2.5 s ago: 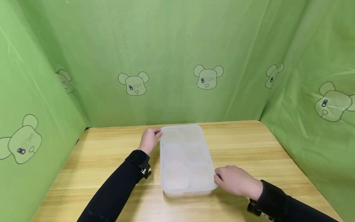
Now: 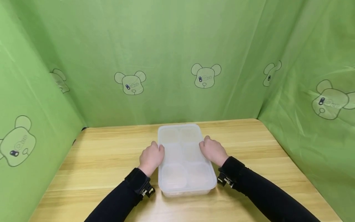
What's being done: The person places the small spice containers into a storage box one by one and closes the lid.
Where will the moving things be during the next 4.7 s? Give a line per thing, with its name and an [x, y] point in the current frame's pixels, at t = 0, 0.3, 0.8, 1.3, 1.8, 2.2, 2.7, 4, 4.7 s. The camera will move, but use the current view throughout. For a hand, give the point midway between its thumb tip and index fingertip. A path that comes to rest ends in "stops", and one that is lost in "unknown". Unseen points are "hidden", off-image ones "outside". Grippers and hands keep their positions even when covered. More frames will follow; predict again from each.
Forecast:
left hand: [167, 146] [168, 146] [170, 147] [170, 145] [170, 145] [170, 145] [170, 145] [168, 163] [170, 190]
right hand: [212, 142] [211, 143] [210, 143] [211, 145] [210, 143] [210, 141] [209, 141] [210, 136] [204, 125]

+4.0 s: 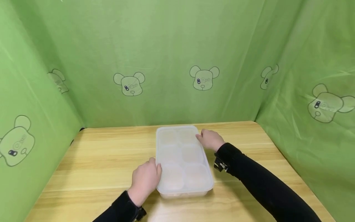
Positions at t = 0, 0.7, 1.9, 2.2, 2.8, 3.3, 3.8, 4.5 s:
left hand: [166, 164] [167, 191] [161, 182] [156, 177] [153, 169] [153, 162] [153, 156] [155, 148]
right hand: [208, 137] [202, 126] [208, 130] [213, 133] [219, 138] [224, 145] [227, 152] [229, 160]

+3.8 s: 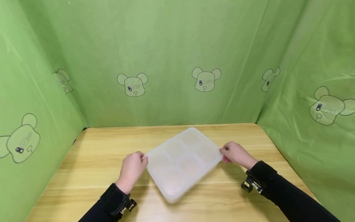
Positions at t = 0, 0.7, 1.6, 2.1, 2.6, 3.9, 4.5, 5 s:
translucent plastic storage box with lid: [183, 162] [184, 159] [184, 158] [183, 157] [184, 157] [183, 158] [182, 155] [182, 154]
left hand: [155, 156] [157, 148] [159, 140] [159, 139] [158, 153] [157, 160] stops
right hand: [229, 153] [231, 161] [229, 170] [228, 170] [227, 160] [227, 157] [226, 157] [226, 154]

